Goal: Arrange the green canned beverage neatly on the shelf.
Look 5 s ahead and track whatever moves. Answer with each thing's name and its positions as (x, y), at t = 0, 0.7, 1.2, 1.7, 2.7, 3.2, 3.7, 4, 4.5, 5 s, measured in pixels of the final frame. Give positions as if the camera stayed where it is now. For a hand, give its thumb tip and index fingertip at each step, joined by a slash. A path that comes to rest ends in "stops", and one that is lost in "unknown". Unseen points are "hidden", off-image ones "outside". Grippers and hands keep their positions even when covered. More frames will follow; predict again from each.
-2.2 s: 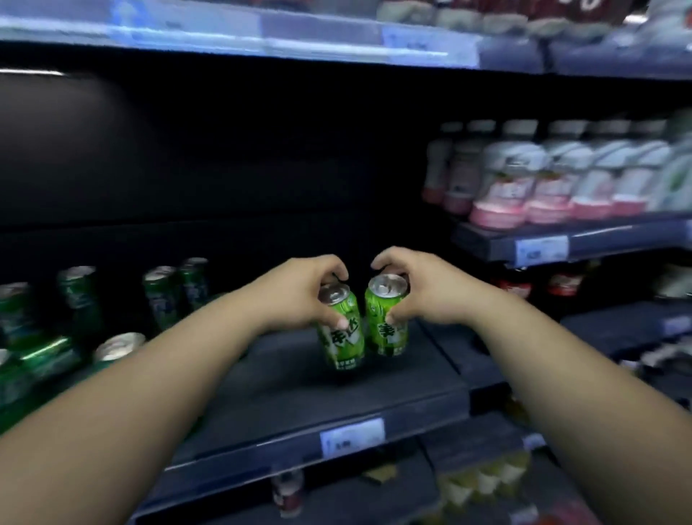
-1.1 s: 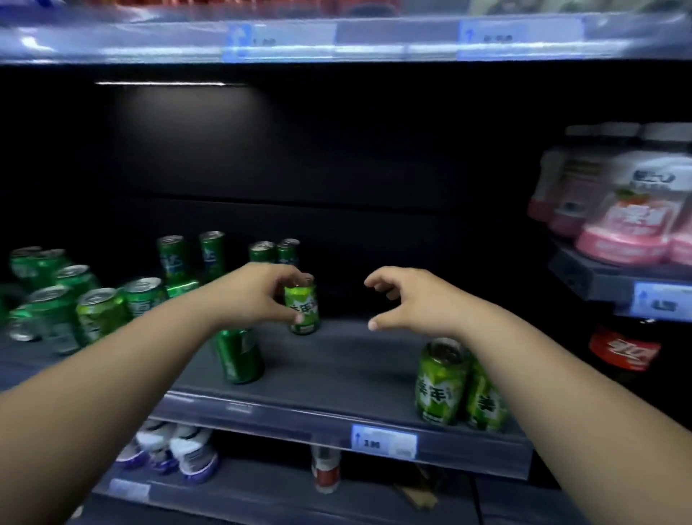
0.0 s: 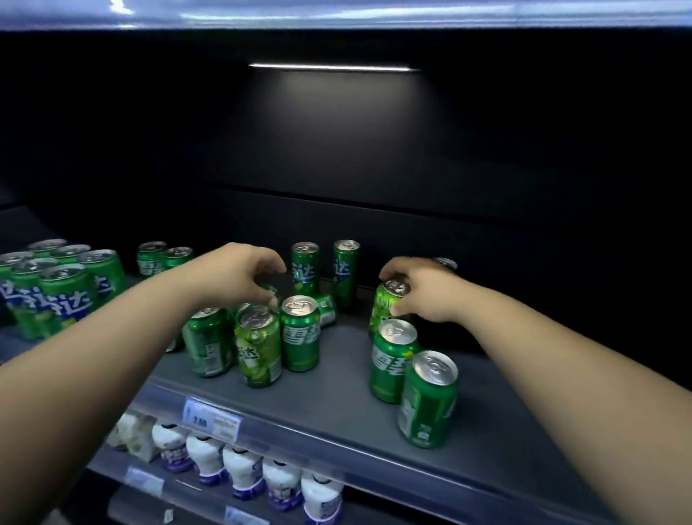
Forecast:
lime green Mirinda can: (389, 306) (339, 314) (535, 297) outside outside outside outside stops
lime green Mirinda can: (257, 345) (248, 336) (429, 276) (665, 386) outside outside outside stops
left hand: (274, 305)/(282, 269) (251, 334)/(269, 286) (442, 272)/(454, 224) outside/(688, 336) outside outside (485, 375)/(462, 344) (202, 402)/(202, 374) outside (128, 359)/(138, 339)
right hand: (392, 312)/(379, 276) (338, 314)/(328, 269) (535, 299)/(531, 238) outside outside outside (529, 380)/(513, 333) (264, 387)/(277, 338) (140, 403)/(175, 367) (185, 346)/(220, 295)

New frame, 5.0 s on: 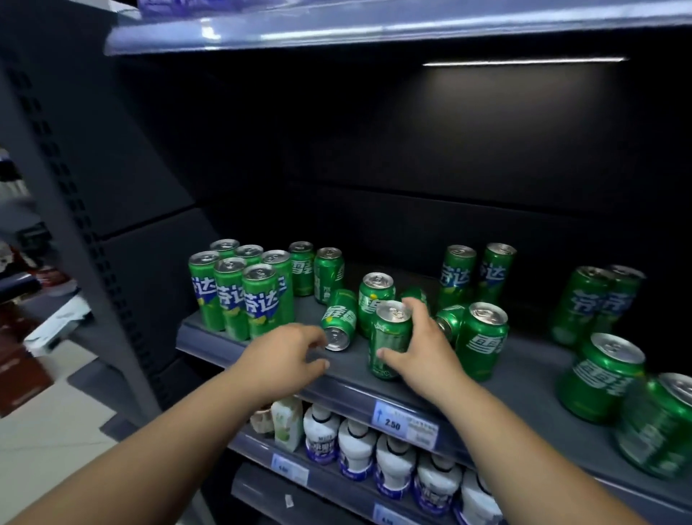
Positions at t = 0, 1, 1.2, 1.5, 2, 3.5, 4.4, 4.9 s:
green Sprite can: (389, 340) (501, 383) (541, 390) (603, 406) (593, 407) (611, 415) stops
green Sprite can: (600, 377) (600, 377) (600, 377) (600, 377) (600, 377) (608, 350) (648, 363) (653, 361)
green Sprite can: (481, 341) (481, 341) (481, 341) (481, 341) (481, 341) (491, 341) (619, 359) (621, 362)
left hand: (330, 359)/(329, 340) (507, 437)/(503, 338) (560, 443)/(530, 347) (631, 462)/(581, 375) (609, 455)/(567, 388) (500, 340)/(502, 303) (623, 375)/(623, 344) (627, 360)/(602, 337)
right hand: (377, 350)/(401, 299) (573, 441)/(621, 404) (660, 465)/outside (672, 460)/outside (644, 470)/(674, 405) (598, 357)/(579, 327) (649, 349)/(631, 337) (651, 361)/(634, 332)

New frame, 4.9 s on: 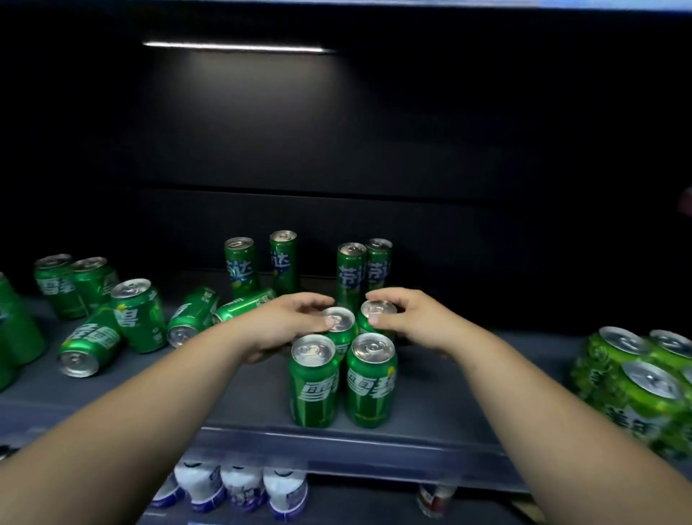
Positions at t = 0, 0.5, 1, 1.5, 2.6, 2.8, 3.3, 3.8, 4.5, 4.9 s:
green Sprite can: (314, 381) (314, 381) (314, 382) (361, 380) stops
green Sprite can: (370, 380) (370, 380) (372, 380) (412, 387) (398, 397) stops
green Sprite can: (376, 319) (405, 343) (409, 327) (409, 327) (409, 327) (410, 323) (409, 329) (416, 326) stops
green Sprite can: (338, 327) (366, 320) (363, 318) (363, 318) (366, 318) (365, 318) (369, 326) (349, 327) (321, 328) (321, 328)
green Sprite can: (192, 317) (192, 317) (192, 317) (192, 317) (192, 317) (192, 317) (192, 317) (192, 317) (198, 332) (204, 345)
green Sprite can: (244, 307) (244, 307) (244, 307) (244, 307) (244, 307) (244, 307) (244, 307) (244, 307) (273, 332) (289, 336)
left hand: (339, 325)/(338, 306) (368, 317)/(371, 309) (321, 419)/(309, 357) (367, 416)/(359, 353) (360, 327)/(357, 300) (377, 330)/(376, 301) (384, 309)/(379, 307) (247, 349)/(248, 322) (164, 358)/(206, 317) (199, 371)/(222, 318)
right hand: (369, 320)/(364, 297) (401, 323)/(394, 301) (367, 419)/(382, 355) (405, 423)/(416, 366) (417, 326)/(423, 303) (394, 333)/(392, 302) (387, 330)/(389, 310) (254, 343)/(264, 294) (251, 346)/(233, 293) (272, 356)/(260, 323)

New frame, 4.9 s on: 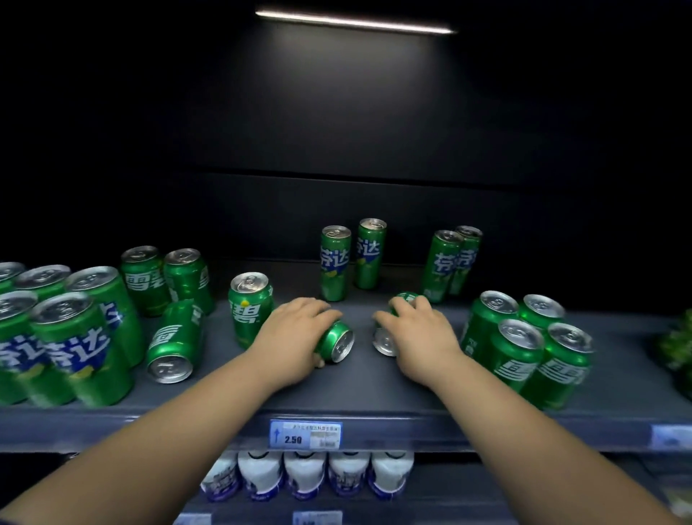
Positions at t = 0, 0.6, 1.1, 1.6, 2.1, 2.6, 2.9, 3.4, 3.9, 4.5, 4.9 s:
green Sprite can: (328, 337) (324, 326) (364, 326) (457, 308) (477, 308) (455, 307) (457, 311) (450, 317) (450, 317) (450, 317) hidden
green Sprite can: (396, 325) (375, 342) (435, 366) (477, 367) (487, 368) (483, 369) (467, 375) stops
green Sprite can: (174, 342) (174, 342) (174, 342) (174, 342) (174, 342) (174, 342) (174, 342) (215, 330) (245, 322) (294, 321) (348, 325)
green Sprite can: (251, 308) (251, 308) (251, 308) (251, 308) (251, 308) (251, 308) (251, 308) (252, 311) (282, 324) (347, 346) (410, 362)
left hand: (325, 363)/(339, 309) (335, 345)/(323, 295) (360, 340)/(362, 295) (437, 340)/(439, 303) (436, 385)/(433, 344) (474, 390)/(434, 341) (383, 349)/(365, 316) (225, 370)/(207, 323) (233, 350)/(227, 312) (305, 335)/(304, 283) (359, 338)/(355, 295)
right hand: (399, 345)/(377, 312) (378, 351)/(365, 293) (441, 372)/(415, 315) (480, 376)/(449, 320) (495, 375)/(471, 312) (461, 314)/(440, 277) (460, 319)/(440, 299) (257, 333)/(261, 268) (265, 336)/(282, 279) (345, 359)/(348, 316) (411, 375)/(406, 318)

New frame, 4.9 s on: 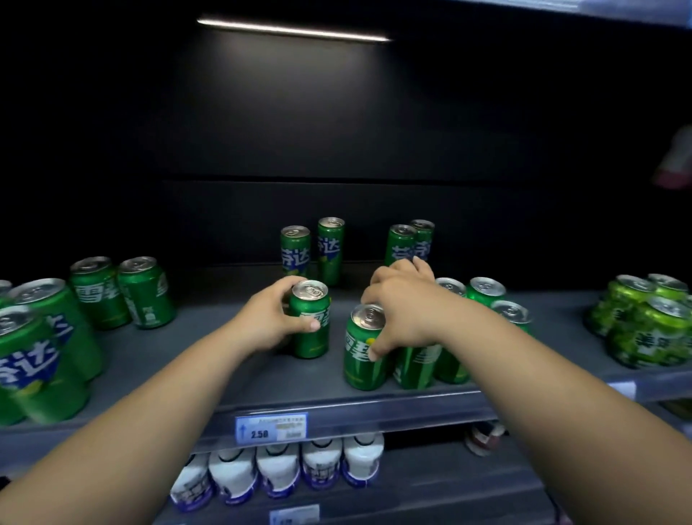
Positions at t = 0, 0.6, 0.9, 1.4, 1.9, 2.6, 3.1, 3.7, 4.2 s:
green Sprite can: (309, 319) (341, 315) (356, 303) (366, 296) stops
green Sprite can: (99, 292) (99, 292) (99, 292) (99, 292) (99, 292) (99, 292) (99, 292) (103, 291) (119, 296)
green Sprite can: (146, 292) (146, 292) (146, 292) (146, 292) (146, 292) (146, 292) (146, 292) (144, 292) (164, 296)
left hand: (318, 330)/(313, 289) (338, 340)/(336, 307) (351, 335)/(349, 303) (355, 331)/(359, 305) (357, 321)/(353, 309) (215, 326)/(213, 313) (31, 340)/(28, 319) (70, 270)/(74, 254) (95, 291)/(119, 256)
right hand: (366, 358)/(362, 307) (368, 354)/(367, 306) (372, 353)/(377, 302) (367, 349)/(377, 304) (368, 349)/(377, 306) (224, 314)/(238, 272) (108, 330)/(126, 300) (113, 292)/(127, 261) (137, 292)/(154, 264)

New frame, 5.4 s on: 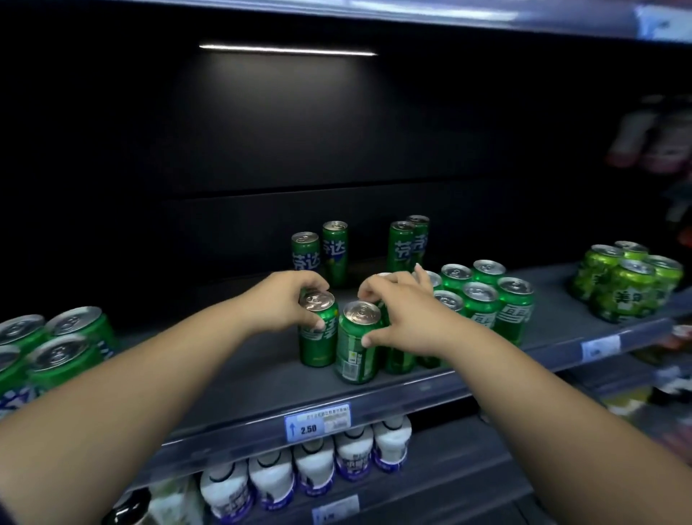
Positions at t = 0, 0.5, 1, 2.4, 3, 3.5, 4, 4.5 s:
green Sprite can: (398, 352) (398, 352) (408, 332) (407, 335) stops
green Sprite can: (318, 329) (326, 330) (324, 302) (324, 302) (325, 325) (346, 294) (356, 294) hidden
left hand: (321, 328)/(328, 293) (340, 331)/(340, 297) (378, 345)/(352, 310) (379, 336)/(357, 320) (322, 319)/(316, 285) (343, 302)/(342, 279) (366, 294)/(363, 276) (403, 293)/(396, 270)
right hand: (357, 341)/(359, 297) (369, 348)/(369, 293) (418, 334)/(407, 297) (413, 337)/(390, 289) (407, 338)/(388, 293) (406, 338)/(389, 292) (416, 317)/(400, 279) (422, 287)/(409, 269)

